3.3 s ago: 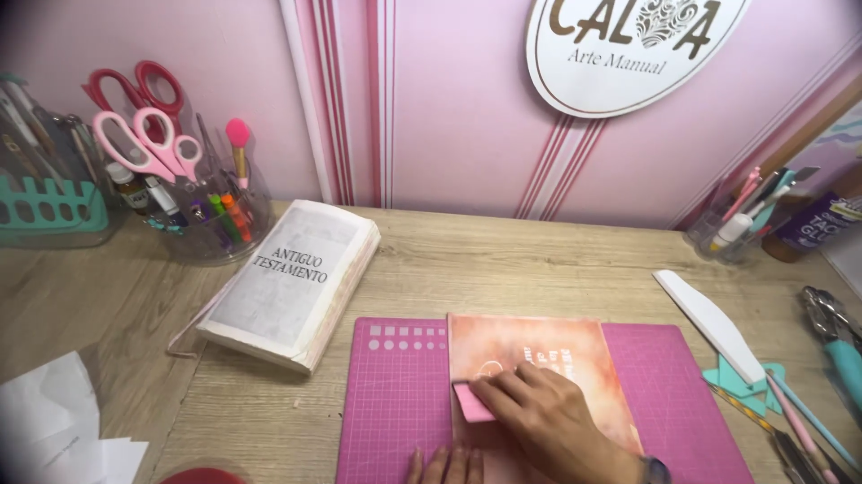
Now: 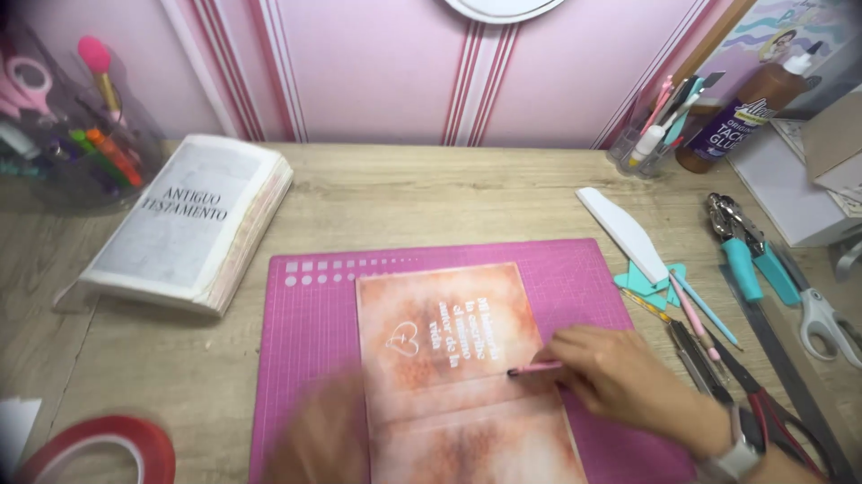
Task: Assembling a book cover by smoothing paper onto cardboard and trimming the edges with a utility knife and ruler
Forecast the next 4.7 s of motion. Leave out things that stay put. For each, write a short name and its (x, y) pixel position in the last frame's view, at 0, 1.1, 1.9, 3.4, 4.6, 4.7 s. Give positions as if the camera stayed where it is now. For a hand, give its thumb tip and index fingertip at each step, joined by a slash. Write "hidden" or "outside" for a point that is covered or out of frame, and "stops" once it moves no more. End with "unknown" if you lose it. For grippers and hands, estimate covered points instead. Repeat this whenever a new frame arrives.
pink squeegee card: (536, 368) (503, 381) (535, 400) (475, 414) (525, 385) (484, 394)
left hand: (366, 387)/(374, 372) (396, 319)/(379, 326) (395, 338)/(402, 301) (386, 326)/(395, 295) (397, 329)/(402, 302) (397, 331)/(404, 313)
right hand: (563, 369)/(543, 364) (522, 392)/(501, 373) (546, 404)/(523, 394) (487, 404)/(471, 395) (542, 395)/(525, 387) (509, 412)/(494, 392)

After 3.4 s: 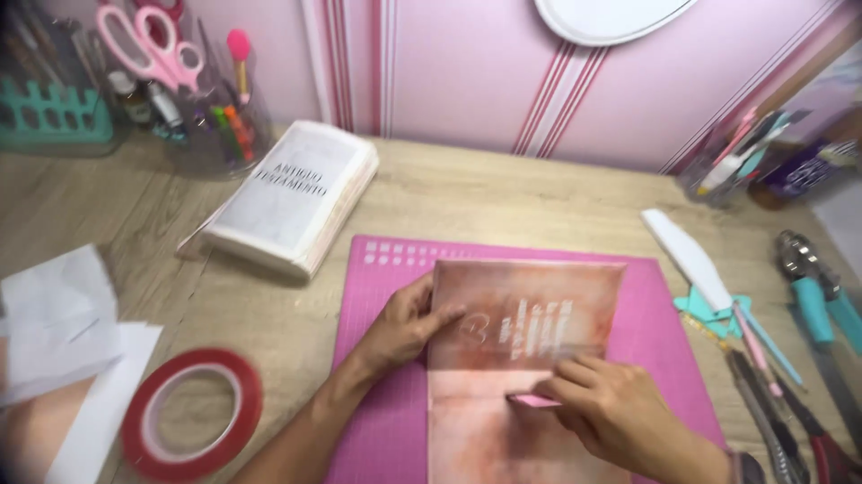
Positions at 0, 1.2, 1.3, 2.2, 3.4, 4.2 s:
pink squeegee card: (536, 399) (585, 381) (544, 384) (566, 378) (468, 372) (516, 230)
left hand: (463, 306)/(469, 282) (469, 312)/(473, 290) (470, 314)/(475, 300) (474, 327)/(445, 249) (445, 383)/(427, 254) (442, 361)/(424, 261)
right hand: (549, 392)/(533, 382) (601, 393)/(585, 383) (567, 405)/(555, 383) (578, 386)/(566, 374) (485, 350)/(469, 344) (505, 240)/(499, 223)

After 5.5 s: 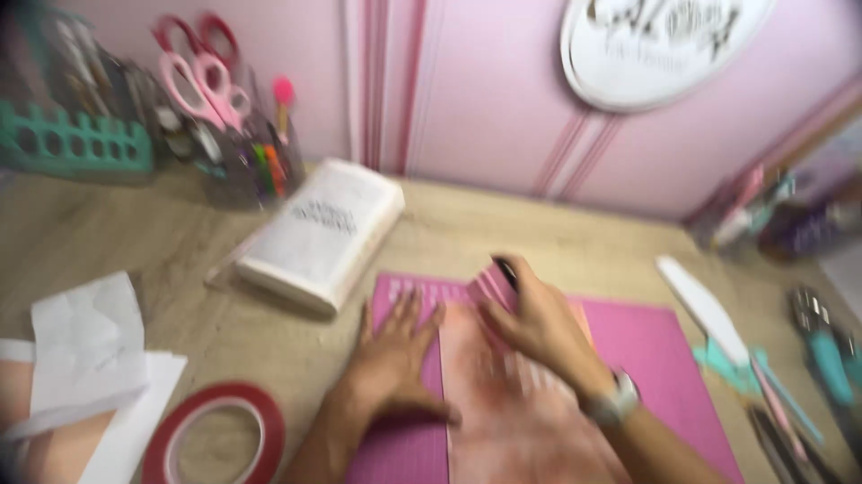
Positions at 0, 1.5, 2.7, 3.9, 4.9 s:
peach printed book cover: (528, 428) (528, 428) (538, 432) (551, 343) (601, 332)
pink squeegee card: (494, 284) (609, 400) (519, 428) (760, 447) (760, 447)
left hand: (455, 430)/(440, 305) (457, 433)/(442, 304) (497, 331)/(485, 343) (418, 297)/(420, 274) (597, 418)/(589, 355)
right hand: (481, 302)/(490, 266) (619, 403)/(616, 398) (538, 434)/(534, 421) (698, 444)/(660, 392) (646, 402)/(680, 309)

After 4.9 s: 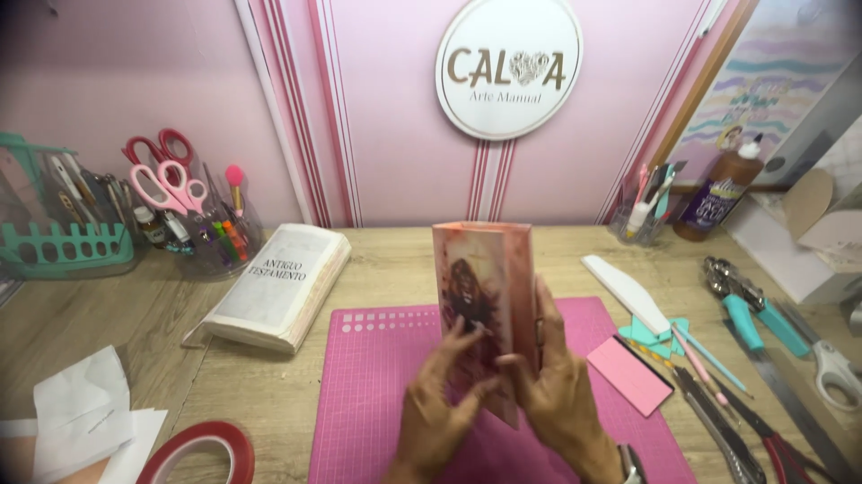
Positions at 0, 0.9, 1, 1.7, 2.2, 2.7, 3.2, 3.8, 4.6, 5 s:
peach printed book cover: (488, 312) (483, 356) (473, 355) (474, 354) (485, 335) (439, 322) (467, 235) (464, 195) stops
left hand: (493, 381)/(479, 332) (426, 337)/(415, 299) (424, 325)/(415, 296) (442, 323)/(412, 311) (467, 451)/(431, 330) (392, 354)/(418, 337) (391, 271)/(379, 248) (395, 231)/(382, 207) (287, 308)/(273, 285) (260, 320)/(230, 318)
right hand: (510, 354)/(541, 281) (529, 366)/(549, 321) (521, 355)/(537, 304) (506, 341)/(497, 313) (536, 323)/(533, 290) (534, 335)/(532, 323) (547, 244)/(559, 244) (519, 216)/(559, 196) unknown

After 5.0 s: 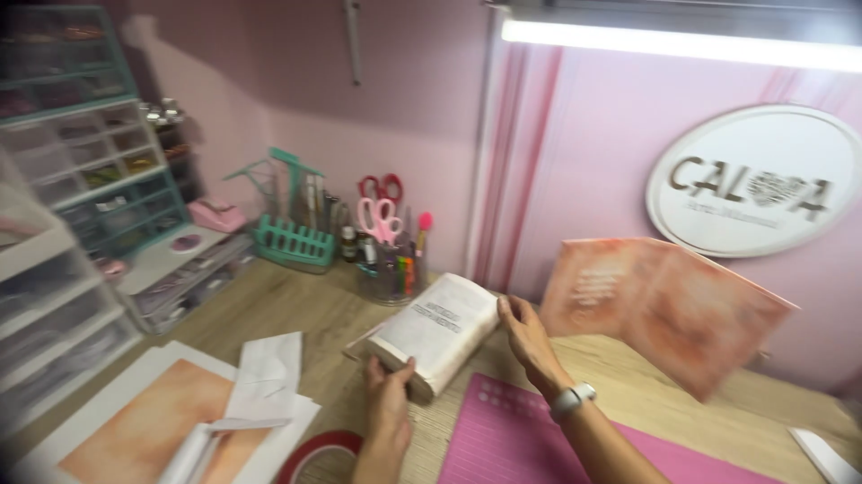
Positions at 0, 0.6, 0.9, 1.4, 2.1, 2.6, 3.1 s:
coverless Antiguo Testamento book: (434, 331) (441, 327) (440, 324) outside outside outside outside
left hand: (413, 358)/(388, 345) (430, 302)/(383, 326) (423, 311)/(380, 323) outside outside/(580, 476) outside outside
right hand: (501, 299)/(506, 296) (475, 303)/(498, 300) (523, 290)/(508, 304) outside/(645, 474) outside outside outside

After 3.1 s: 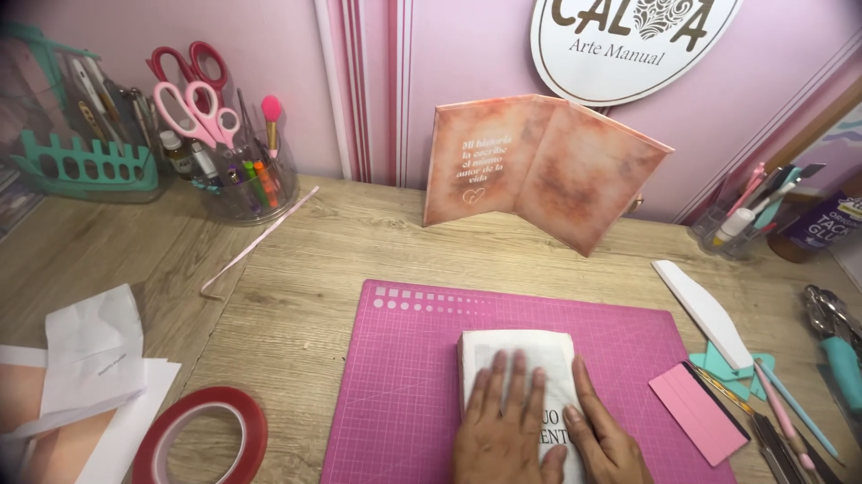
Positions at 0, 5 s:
coverless Antiguo Testamento book: (521, 417) (333, 224)
orange printed paper sheets: (40, 430) (284, 477)
left hand: (566, 446)/(543, 371) (222, 338)/(223, 321)

